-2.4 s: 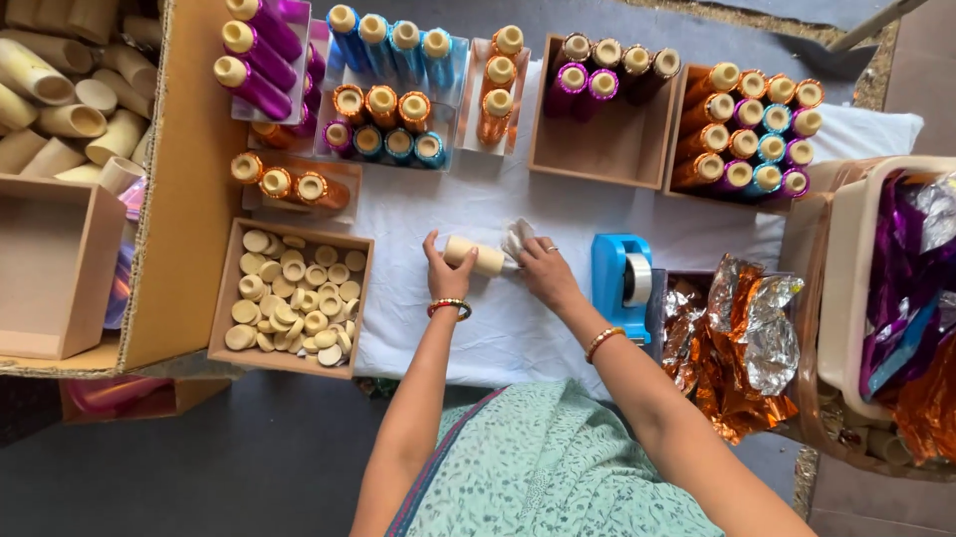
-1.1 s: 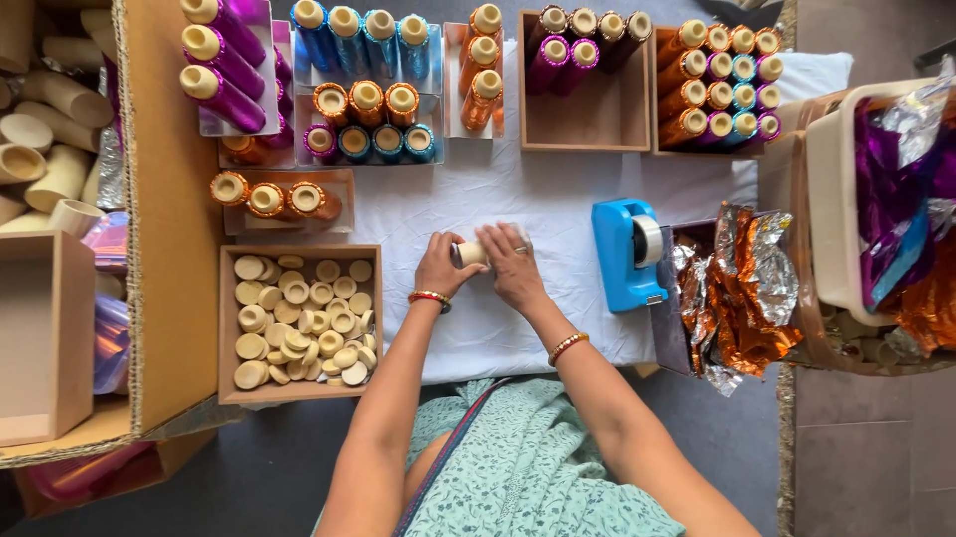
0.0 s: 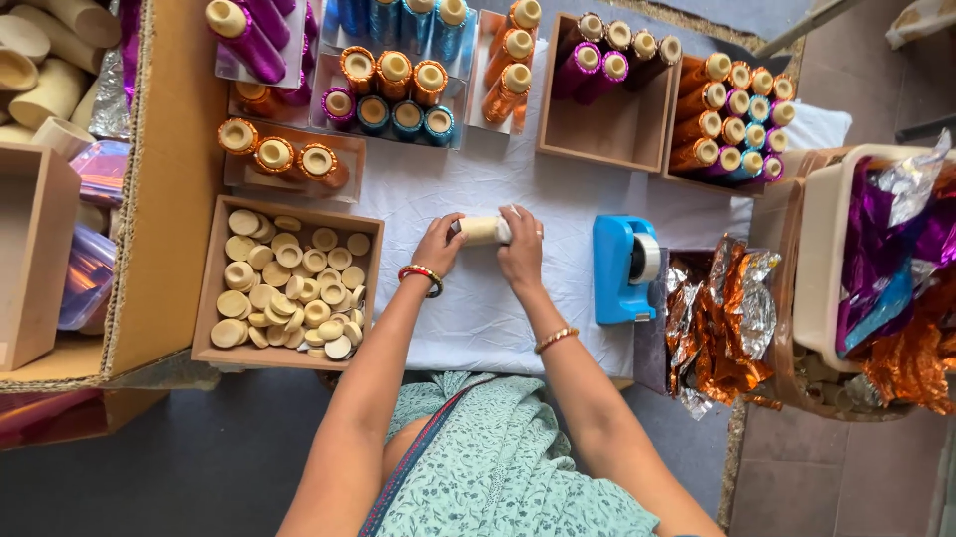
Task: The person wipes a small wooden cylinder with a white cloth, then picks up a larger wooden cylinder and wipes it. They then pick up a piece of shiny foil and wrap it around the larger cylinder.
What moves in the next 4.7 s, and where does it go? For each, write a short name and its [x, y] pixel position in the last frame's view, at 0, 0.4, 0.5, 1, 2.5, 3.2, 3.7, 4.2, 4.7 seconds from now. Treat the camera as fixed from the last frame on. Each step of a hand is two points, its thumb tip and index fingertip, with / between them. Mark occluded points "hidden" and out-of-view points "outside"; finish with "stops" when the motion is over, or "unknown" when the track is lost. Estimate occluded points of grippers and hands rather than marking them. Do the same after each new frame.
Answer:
pale wooden cylinder: [481, 230] [484, 225] [480, 227] [478, 228] [493, 243] [507, 257] [497, 243] hidden hidden
small white cloth: [505, 227] [483, 246] [480, 256] [457, 266] [479, 195] [491, 223] [497, 230] [500, 255] [482, 250]
left hand: [465, 234]/[463, 216] [468, 247]/[453, 226] [462, 256]/[455, 236] [456, 280]/[454, 240] [477, 229]/[485, 224] [508, 250]/[507, 240] [498, 228]/[493, 225] [498, 242]/[491, 227] [474, 250]/[473, 230]
right hand: [509, 247]/[502, 207] [508, 237]/[500, 198] [508, 241]/[491, 206] [474, 254]/[480, 206] [489, 259]/[503, 225] [499, 264]/[513, 252] [496, 257]/[504, 256] [500, 267]/[497, 247] [495, 257]/[495, 250]

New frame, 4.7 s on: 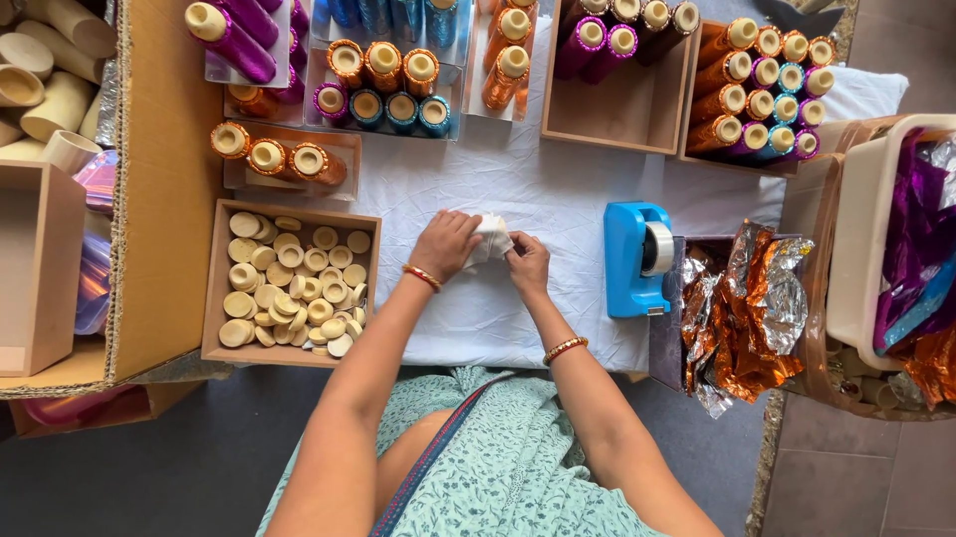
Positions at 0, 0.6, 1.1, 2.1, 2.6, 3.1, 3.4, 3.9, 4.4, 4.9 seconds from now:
pale wooden cylinder: hidden [475, 233] [491, 239] [485, 232] [483, 228] [452, 230] [482, 225] [467, 224] [453, 223] hidden
small white cloth: [488, 239] [458, 225] [449, 224] [504, 231] [476, 230] [490, 219] [478, 217] [488, 228] [506, 224] [502, 226]
left hand: [481, 239]/[479, 218] [464, 214]/[456, 210] [489, 242]/[506, 216] [496, 229]/[496, 216] [471, 246]/[474, 230] [510, 246]/[519, 226] [475, 231]/[486, 206] [475, 250]/[492, 225] [495, 250]/[511, 225] [491, 245]/[498, 225]

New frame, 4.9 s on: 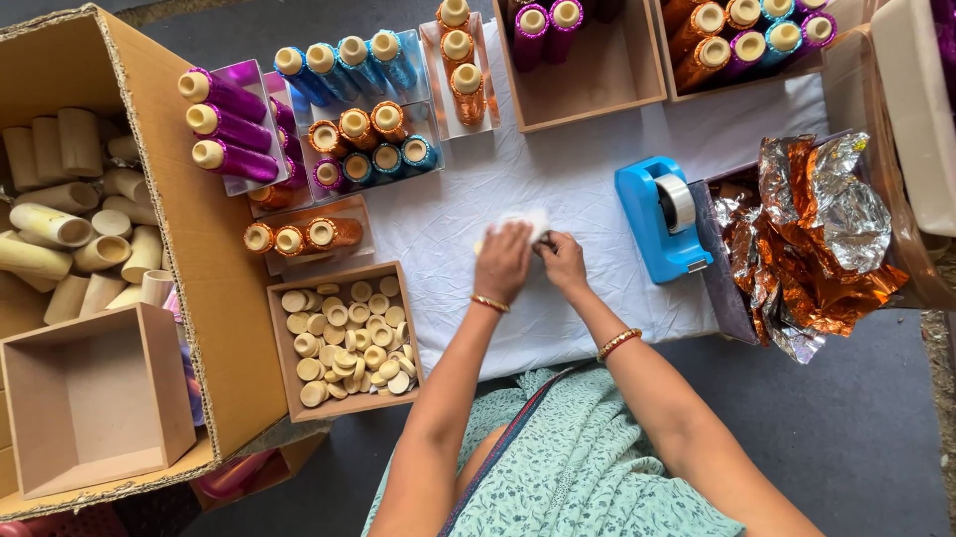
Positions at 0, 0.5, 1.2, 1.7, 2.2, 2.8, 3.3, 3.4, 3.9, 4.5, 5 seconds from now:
pale wooden cylinder: hidden hidden [484, 251] [488, 236] [514, 233] [513, 234] [511, 229] [485, 231] [515, 225] [523, 232] [509, 254]
small white cloth: [526, 225] [518, 234] [527, 239] [535, 231] [497, 232] [512, 230] [524, 229] [527, 229] [515, 240] [502, 251] [501, 234]
left hand: [521, 247]/[522, 226] [528, 255]/[519, 232] [527, 256]/[532, 228] [531, 247]/[535, 222] [508, 235]/[503, 211] [506, 236]/[504, 213] [505, 235]/[504, 213] [516, 246]/[523, 219] [506, 239]/[507, 214] [484, 247]/[491, 230] [490, 236]/[487, 227]
right hand: [537, 245]/[537, 240] [535, 237]/[535, 236] [540, 246]/[535, 238] [534, 244]/[536, 237] [527, 245]/[528, 235] [526, 246]/[527, 236] [524, 240]/[527, 238] [534, 240]/[535, 238] [532, 243]/[531, 234] [503, 249]/[535, 211] [519, 266]/[514, 234]

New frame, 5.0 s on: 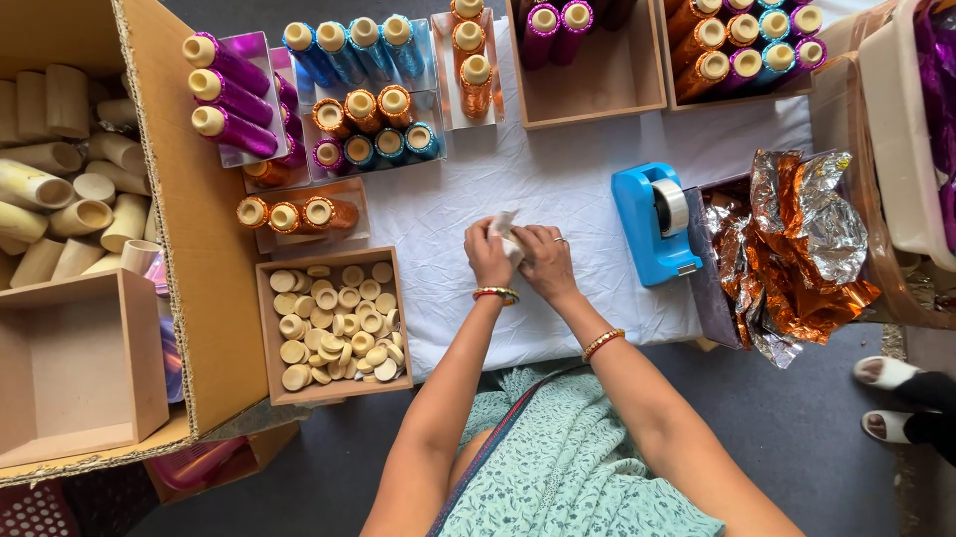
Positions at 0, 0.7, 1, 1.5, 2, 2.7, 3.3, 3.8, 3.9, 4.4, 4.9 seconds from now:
pale wooden cylinder: [511, 248] [525, 242] [521, 251] [522, 251] [513, 250] [513, 254] [532, 247] [532, 251] [531, 252] [545, 239] [541, 232]
small white cloth: [503, 228] [497, 229] hidden hidden hidden hidden [506, 229] [504, 241] [504, 244] [493, 239] [526, 233]
left hand: [493, 230]/[490, 221] [502, 214]/[500, 205] [493, 212]/[494, 206] [493, 212]/[497, 204] [485, 211]/[489, 203] [483, 209]/[489, 202] [495, 218]/[498, 201] [509, 226]/[513, 210] [510, 226]/[515, 214] [484, 236]/[487, 219] [537, 259]/[533, 200]
right hand: [520, 260]/[517, 227] [516, 251]/[517, 221] [518, 254]/[514, 229] [525, 247]/[516, 233] [505, 266]/[512, 231] [508, 269]/[515, 231] [536, 246]/[519, 240] [524, 271]/[527, 226] [528, 271]/[524, 229] [528, 251]/[555, 216] [555, 232]/[555, 232]

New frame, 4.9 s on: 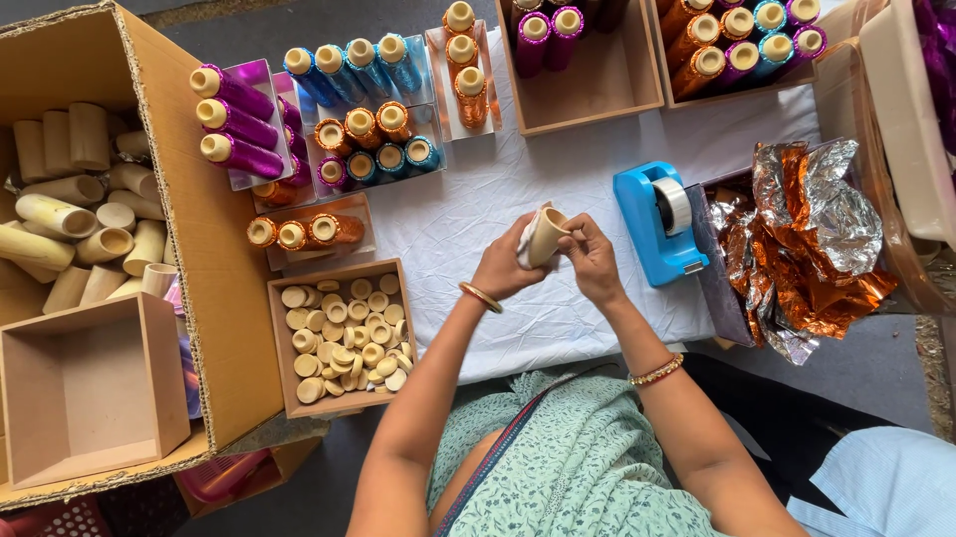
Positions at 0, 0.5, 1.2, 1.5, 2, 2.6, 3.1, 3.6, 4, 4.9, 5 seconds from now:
pale wooden cylinder: [545, 237] [540, 247] [539, 245] [531, 248] [522, 260] [523, 262] [528, 256] [529, 250] [529, 246] hidden hidden
small white cloth: [530, 239] [524, 263] [515, 264] [515, 219] [493, 226] [493, 224] [510, 220] [566, 242] [511, 253] [563, 231] [565, 237]
left hand: [543, 264]/[536, 206] [538, 285]/[536, 228] [515, 269]/[515, 263] [517, 231]/[519, 215] [501, 218]/[506, 210] [504, 212]/[511, 204] [516, 211]/[522, 195] [551, 253]/[556, 206] [540, 277]/[540, 246] [540, 236]/[554, 202] [545, 236]/[562, 204]
right hand: [559, 236]/[560, 236] [552, 254]/[558, 246] [524, 266]/[532, 228] [522, 260]/[531, 216] [513, 282]/[518, 236] [518, 272]/[517, 238] [515, 271]/[529, 214] [561, 235]/[563, 232] [537, 262]/[546, 249] [540, 234]/[540, 216] [538, 233]/[538, 210]

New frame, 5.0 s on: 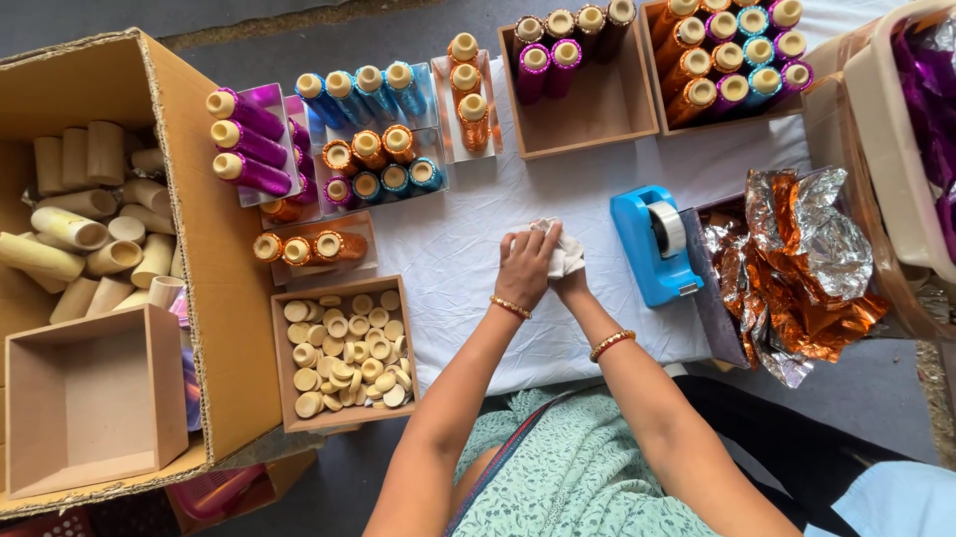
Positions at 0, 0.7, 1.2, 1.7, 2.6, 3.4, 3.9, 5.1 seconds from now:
pale wooden cylinder: hidden [521, 265] [506, 272] [511, 269] [512, 267] [551, 260] [552, 248] [556, 245]
small white cloth: [562, 252] [489, 234] [475, 240] [482, 225] [484, 225] [486, 268] [453, 276] [460, 241]
left hand: [542, 251]/[558, 220] [494, 230]/[495, 223] [484, 241]/[492, 233] [491, 223]/[493, 215] [493, 223]/[496, 217] [487, 278]/[477, 258] [446, 304]/[453, 292] [464, 261]/[474, 249]
right hand: [536, 249]/[536, 227] [518, 276]/[524, 233] [508, 294]/[503, 256] [502, 286]/[514, 244] [507, 275]/[511, 255] [548, 267]/[552, 242] [549, 260]/[550, 223] [544, 262]/[557, 228]

